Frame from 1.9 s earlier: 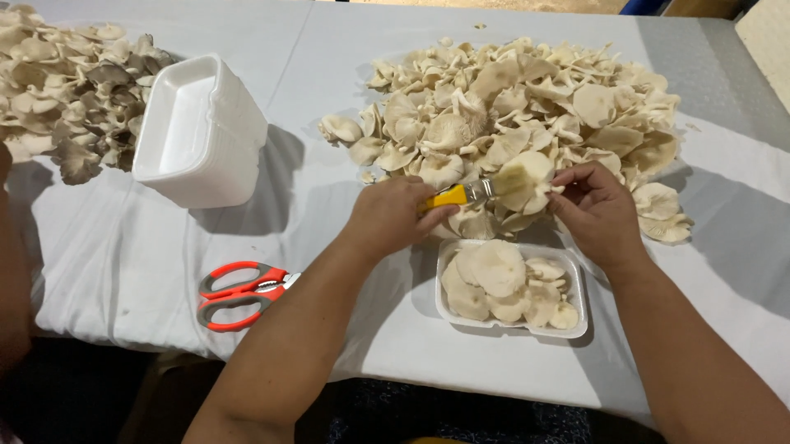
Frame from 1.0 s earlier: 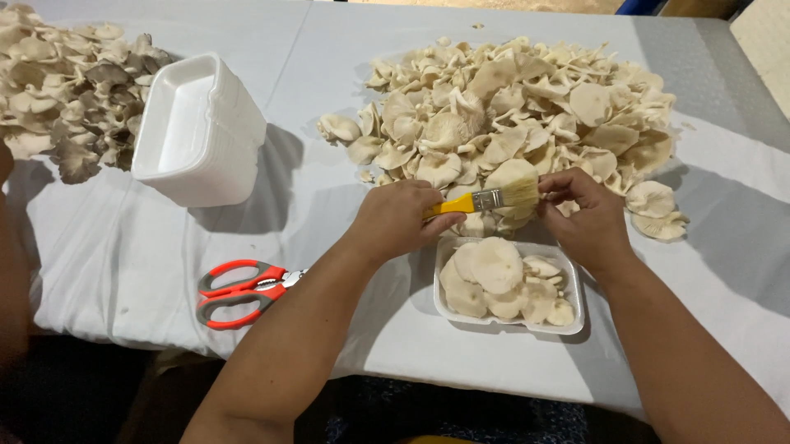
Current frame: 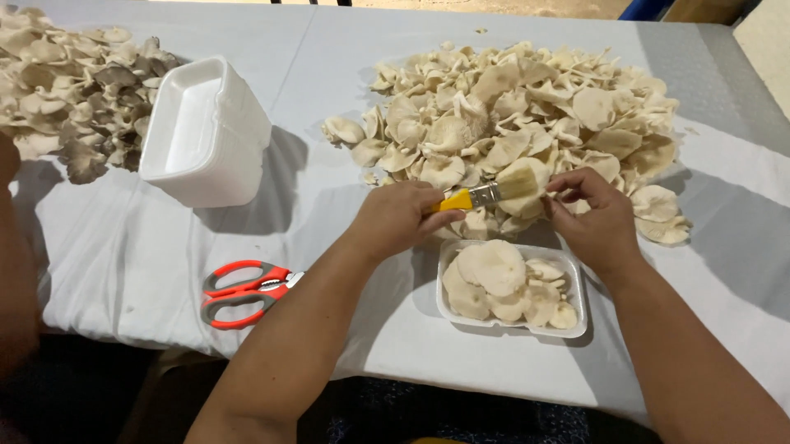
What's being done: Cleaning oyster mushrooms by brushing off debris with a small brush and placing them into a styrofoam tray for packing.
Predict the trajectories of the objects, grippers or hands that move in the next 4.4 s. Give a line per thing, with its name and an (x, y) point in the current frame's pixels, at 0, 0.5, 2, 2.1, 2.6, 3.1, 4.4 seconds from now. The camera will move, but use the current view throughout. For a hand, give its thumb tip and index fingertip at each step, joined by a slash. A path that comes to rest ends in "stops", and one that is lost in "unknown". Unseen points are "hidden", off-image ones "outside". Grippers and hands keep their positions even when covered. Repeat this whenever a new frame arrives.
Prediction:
small yellow-handled brush: (474, 197) (477, 202) (473, 200) (464, 192) (452, 184) (478, 209) (476, 205)
cream oyster mushroom: (522, 186) (517, 192) (528, 185) (535, 183) (543, 177) (522, 187) (520, 186)
left hand: (460, 212)/(436, 219) (463, 217)/(440, 223) (460, 217)/(426, 221) (451, 207)/(424, 215) (442, 200)/(405, 213) (465, 224)/(435, 230) (464, 222)/(430, 227)
right hand: (541, 199)/(551, 188) (537, 205)/(544, 191) (552, 200)/(558, 187) (558, 199)/(561, 185) (565, 192)/(574, 179) (546, 202)/(551, 190) (544, 202)/(548, 193)

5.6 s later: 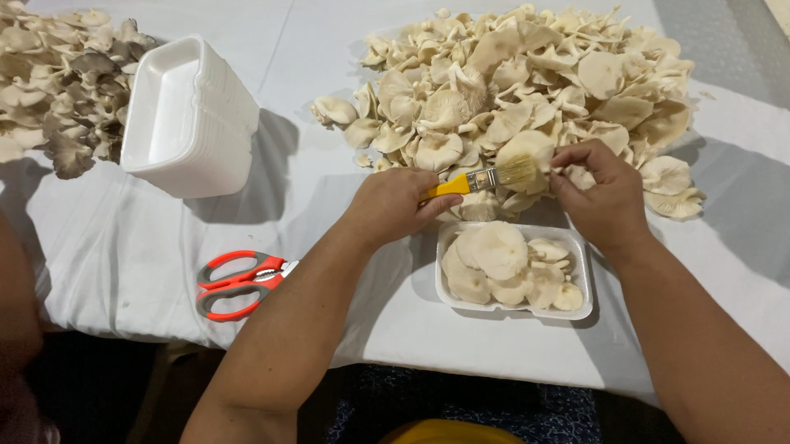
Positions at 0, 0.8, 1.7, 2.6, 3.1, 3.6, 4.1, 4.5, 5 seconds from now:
small yellow-handled brush: (470, 181) (450, 157) (452, 156) (464, 174) (446, 163) (474, 182) (461, 169) (450, 160) (474, 181)
cream oyster mushroom: (526, 160) (521, 167) (513, 175) (530, 159) (547, 145) (523, 160) (547, 146) (551, 142) (525, 157)
left hand: (457, 200)/(420, 205) (440, 174)/(407, 193) (441, 174)/(418, 188) (453, 192)/(420, 201) (437, 180)/(412, 197) (462, 199)/(427, 207) (449, 188)/(419, 200) (440, 179)/(404, 195) (459, 196)/(439, 202)
right hand: (554, 176)/(556, 165) (550, 180)/(553, 169) (540, 184)/(543, 172) (559, 174)/(561, 160) (572, 162)/(580, 150) (550, 177)/(554, 164) (570, 163)/(578, 149) (575, 158)/(583, 146) (548, 173)/(554, 161)

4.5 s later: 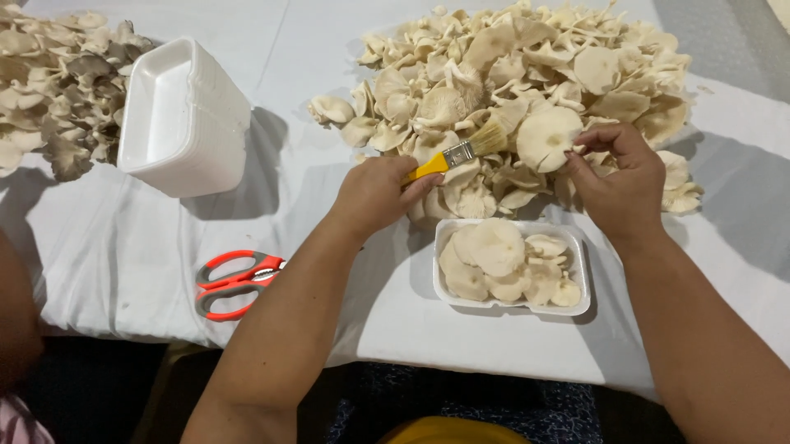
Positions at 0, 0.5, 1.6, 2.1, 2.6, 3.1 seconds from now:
small yellow-handled brush: (447, 158) (471, 178) (462, 170) (453, 162) (447, 160) (466, 175)
cream oyster mushroom: (548, 138) (522, 153) (535, 148) (539, 148) (540, 147) (523, 157)
left hand: (437, 176)/(402, 193) (457, 193)/(437, 200) (452, 189)/(415, 199) (442, 181)/(408, 194) (438, 178)/(400, 194) (456, 193)/(421, 200)
right hand: (572, 154)/(579, 142) (545, 169)/(551, 157) (555, 168)/(559, 153) (562, 161)/(568, 149) (565, 162)/(570, 149) (545, 176)/(548, 161)

